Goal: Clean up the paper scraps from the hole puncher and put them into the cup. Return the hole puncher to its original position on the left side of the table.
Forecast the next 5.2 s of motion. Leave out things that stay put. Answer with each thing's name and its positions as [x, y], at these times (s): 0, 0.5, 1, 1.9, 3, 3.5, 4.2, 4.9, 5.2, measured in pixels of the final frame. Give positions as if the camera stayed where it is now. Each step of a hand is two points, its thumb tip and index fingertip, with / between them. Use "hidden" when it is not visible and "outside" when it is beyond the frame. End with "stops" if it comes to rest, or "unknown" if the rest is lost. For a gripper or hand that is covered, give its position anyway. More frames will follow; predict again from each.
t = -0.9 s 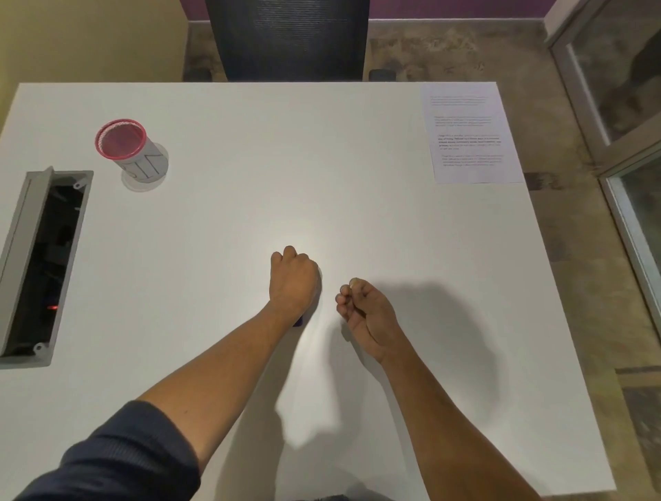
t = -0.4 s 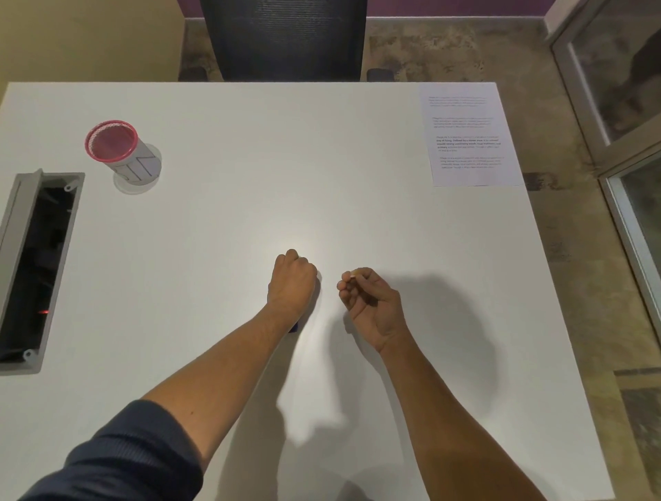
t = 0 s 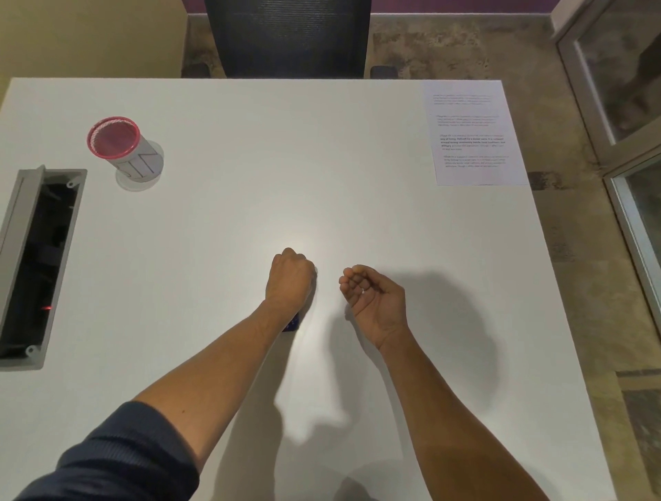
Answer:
small white paper scraps: [362, 291] [360, 295] [357, 296] [361, 296] [324, 283] [277, 248] [163, 126] [127, 151] [127, 151]
left hand: [296, 274]/[306, 284] [290, 274]/[297, 283] [290, 280]/[297, 288] [311, 268]/[309, 283] [304, 274]/[312, 271] [193, 235]/[196, 230] [92, 145]/[81, 146] [82, 141]/[85, 149] [97, 163]/[100, 167]
right hand: [359, 273]/[350, 271] [361, 276]/[345, 273] [355, 277]/[340, 274] [363, 276]/[345, 272] [330, 264]/[306, 261] [271, 227]/[248, 228] [136, 87]/[129, 103] [78, 69]/[78, 70] [138, 96]/[139, 101]

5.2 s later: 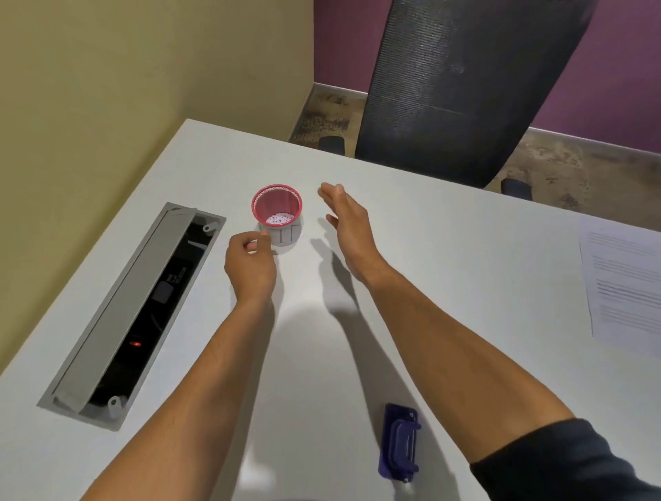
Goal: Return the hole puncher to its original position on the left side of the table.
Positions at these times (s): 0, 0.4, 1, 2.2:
blue hole puncher: [400, 443] [400, 443] [396, 440] [244, 333]
left hand: [262, 233]/[259, 235] [362, 353]/[359, 362] [395, 458]/[394, 462] [227, 328]/[241, 321]
right hand: [334, 187]/[323, 185] [420, 343]/[414, 323] [418, 466]/[410, 458] [259, 361]/[261, 350]

